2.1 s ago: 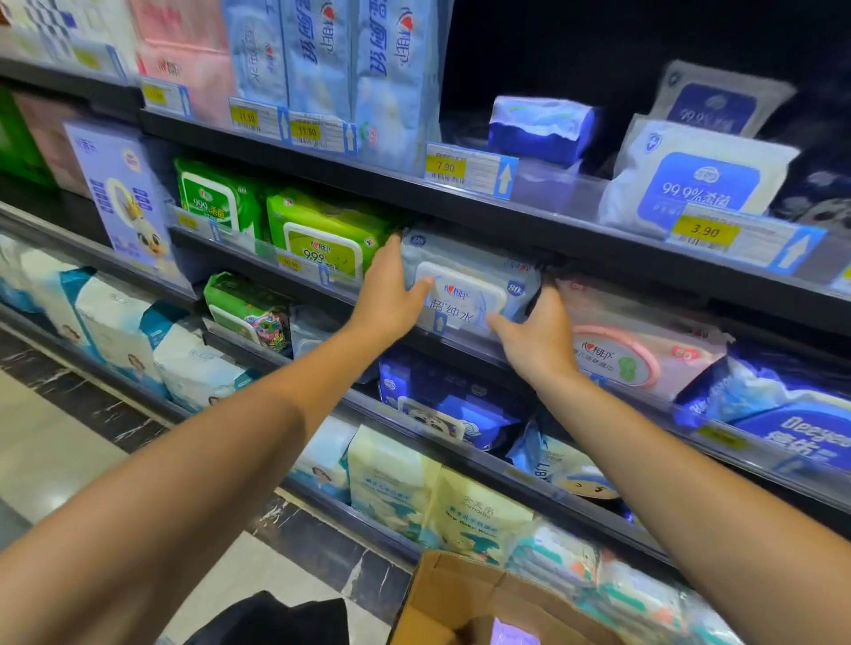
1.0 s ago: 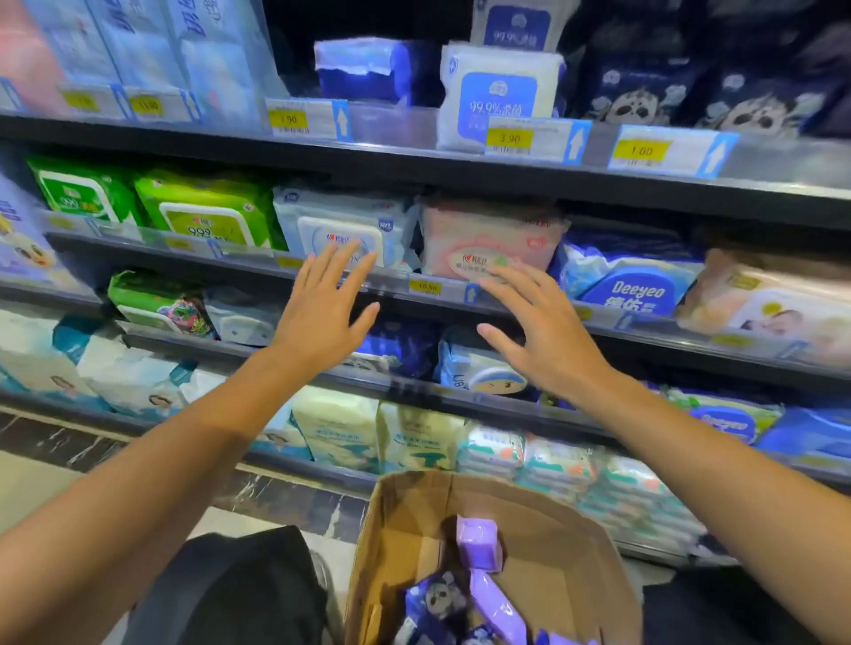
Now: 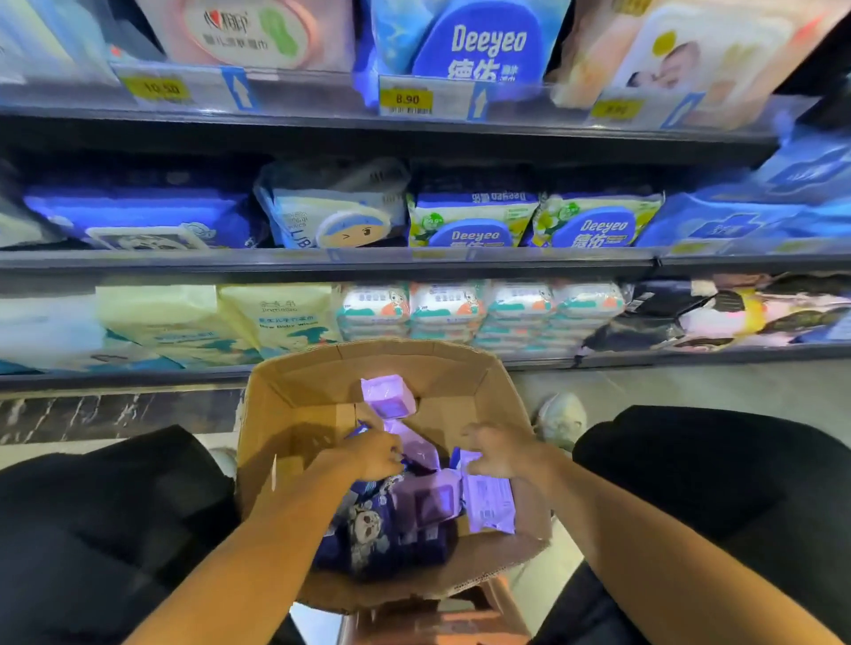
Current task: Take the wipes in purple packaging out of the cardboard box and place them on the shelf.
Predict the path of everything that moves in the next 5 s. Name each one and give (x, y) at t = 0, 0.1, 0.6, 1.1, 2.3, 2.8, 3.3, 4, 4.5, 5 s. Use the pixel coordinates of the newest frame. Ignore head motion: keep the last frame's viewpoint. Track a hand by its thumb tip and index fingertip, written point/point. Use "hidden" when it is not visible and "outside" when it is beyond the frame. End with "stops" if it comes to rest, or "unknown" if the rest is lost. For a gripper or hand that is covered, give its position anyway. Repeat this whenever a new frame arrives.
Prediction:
purple wipes pack: (428, 500) (428, 500) (438, 493) (435, 491) (399, 243) outside hidden hidden outside outside
purple wipes pack: (487, 495) (487, 495) (481, 465) (473, 466) (611, 233) outside outside outside outside outside
left hand: (397, 468)/(393, 462) (403, 483)/(402, 468) (433, 499)/(410, 479) (431, 508)/(417, 479) (381, 243)/(354, 196) outside unknown
right hand: (468, 467)/(463, 430) (468, 481)/(467, 446) (471, 534)/(484, 463) (478, 536)/(487, 467) (643, 268)/(646, 193) unknown

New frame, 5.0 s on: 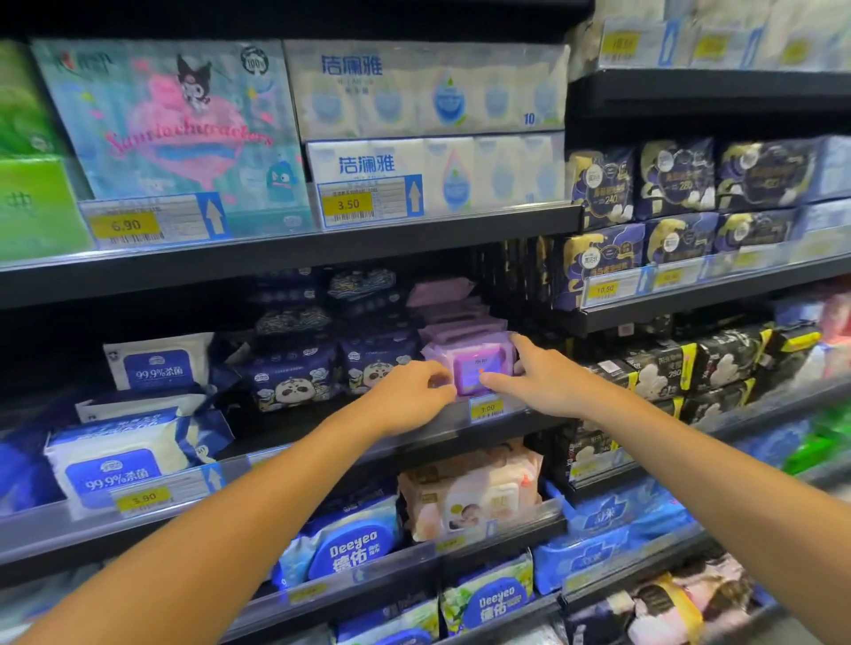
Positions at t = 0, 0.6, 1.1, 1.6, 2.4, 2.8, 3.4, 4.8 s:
purple wipes pack: outside outside outside outside outside outside outside (320, 470)
purple wipes pack: outside outside outside outside outside outside outside (490, 379)
left hand: (454, 388)/(454, 378) (423, 486)/(423, 425) outside outside outside outside outside (312, 519)/(282, 464)
right hand: (479, 377)/(504, 339) (475, 475)/(468, 413) outside outside outside outside outside (513, 398)/(511, 343)

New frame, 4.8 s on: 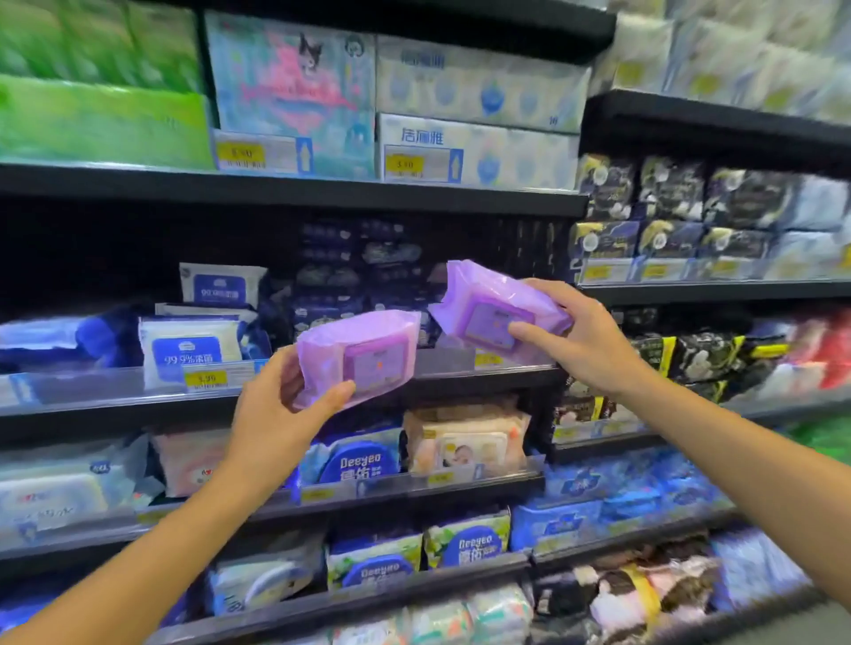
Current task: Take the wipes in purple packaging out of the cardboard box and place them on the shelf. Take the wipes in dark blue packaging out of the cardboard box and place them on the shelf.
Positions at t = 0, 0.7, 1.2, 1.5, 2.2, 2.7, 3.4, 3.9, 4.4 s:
purple wipes pack: (359, 356) (398, 337) (461, 301) (495, 306) (510, 332) stops
purple wipes pack: (497, 313) (484, 326) (478, 322) (478, 322) (478, 322) (478, 322) hidden hidden hidden
left hand: (348, 395)/(330, 350) (389, 363)/(372, 320) (452, 316)/(435, 285) (484, 324)/(470, 304) (479, 348)/(472, 314) (355, 557)/(364, 515) outside outside outside
right hand: (514, 329)/(517, 289) (503, 318)/(498, 305) (511, 318)/(507, 296) (524, 334)/(527, 301) (535, 361)/(544, 327) (437, 536)/(425, 479) outside outside outside

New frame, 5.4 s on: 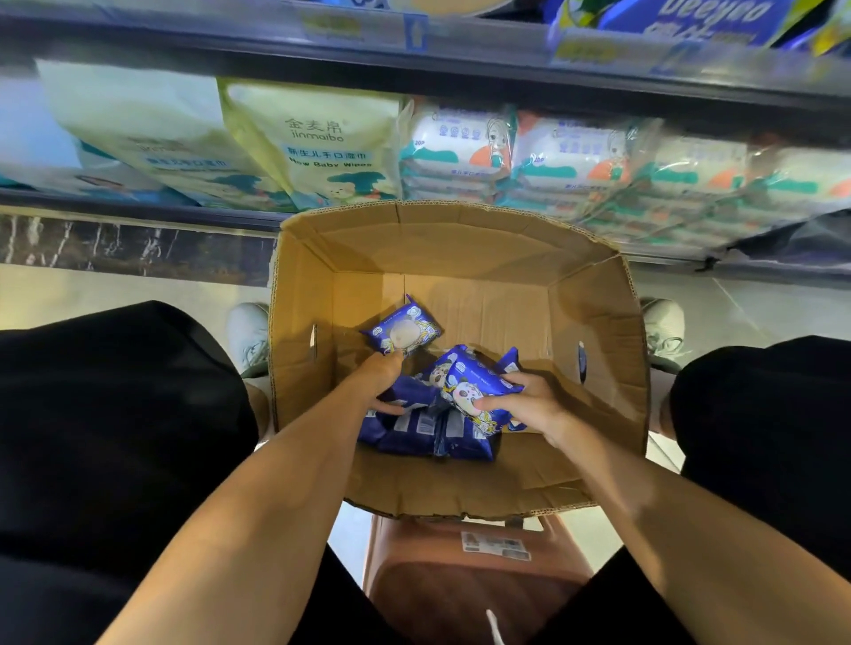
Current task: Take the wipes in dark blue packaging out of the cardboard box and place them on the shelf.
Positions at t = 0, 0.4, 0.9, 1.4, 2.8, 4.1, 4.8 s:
dark blue panda wipes pack: (479, 392) (484, 374) (479, 379) (482, 344) hidden hidden hidden
dark blue panda wipes pack: (410, 394) (392, 392) (399, 394) (392, 338) hidden hidden hidden
left hand: (402, 351)/(397, 363) (397, 403)/(375, 360) (402, 411)/(384, 374) (396, 358)/(371, 319) unknown
right hand: (477, 409)/(487, 390) (485, 392)/(496, 369) (480, 400)/(490, 374) (478, 361)/(501, 323) unknown

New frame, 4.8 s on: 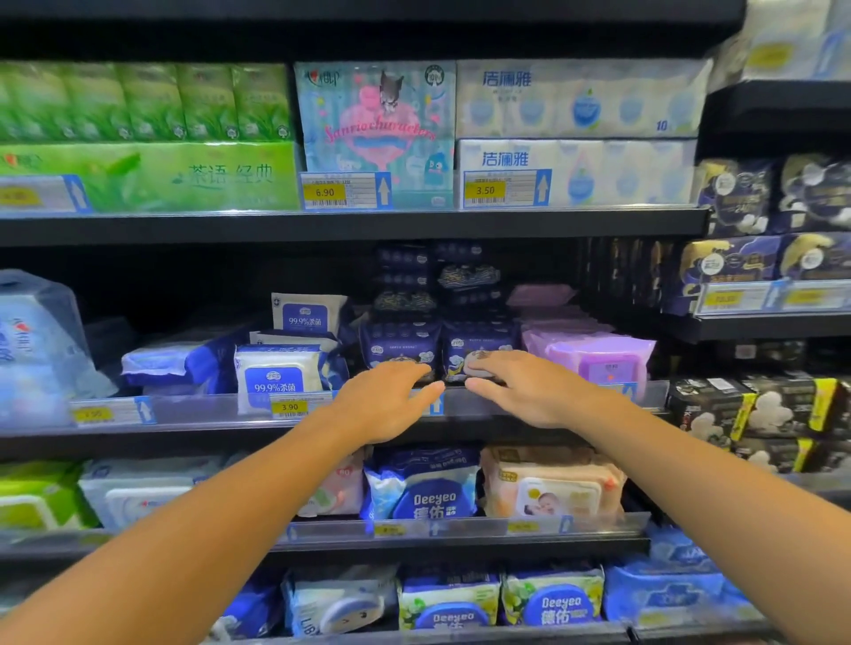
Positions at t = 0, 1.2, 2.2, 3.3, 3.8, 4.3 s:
dark blue panda wipes pack: outside outside outside outside outside (321, 560)
dark blue panda wipes pack: outside outside outside outside outside (462, 552)
left hand: (439, 384)/(428, 369) outside outside outside outside (313, 584)/(304, 529)
right hand: (469, 380)/(467, 363) outside outside outside outside (469, 579)/(483, 531)

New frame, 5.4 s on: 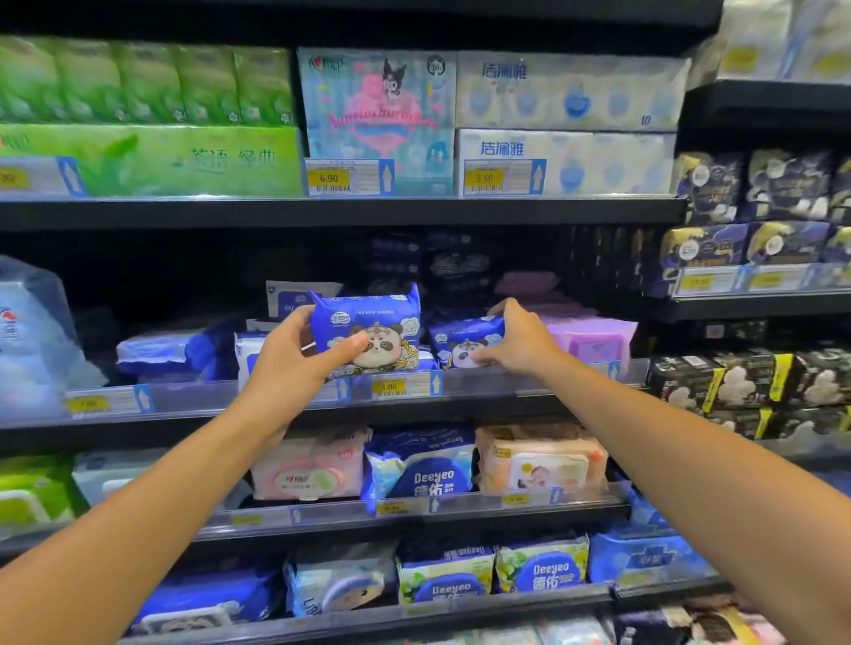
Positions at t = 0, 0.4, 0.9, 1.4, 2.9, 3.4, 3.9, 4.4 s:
dark blue panda wipes pack: (425, 359) (425, 359) (425, 359) (414, 334) hidden hidden hidden hidden
dark blue panda wipes pack: (367, 332) (357, 328) (334, 318) (357, 323) (404, 344) stops
left hand: (365, 338)/(349, 317) (356, 330)/(341, 314) (332, 318)/(316, 301) (354, 319)/(339, 302) (384, 347)/(370, 300) (426, 372)/(421, 335) (418, 388)/(418, 348) (355, 574)/(362, 521)
right hand: (474, 358)/(496, 318) (447, 344)/(442, 306) (422, 369)/(410, 339) (416, 330)/(413, 318) (493, 347)/(481, 324) (486, 357)/(480, 344) (490, 381)/(484, 351) (442, 562)/(433, 508)

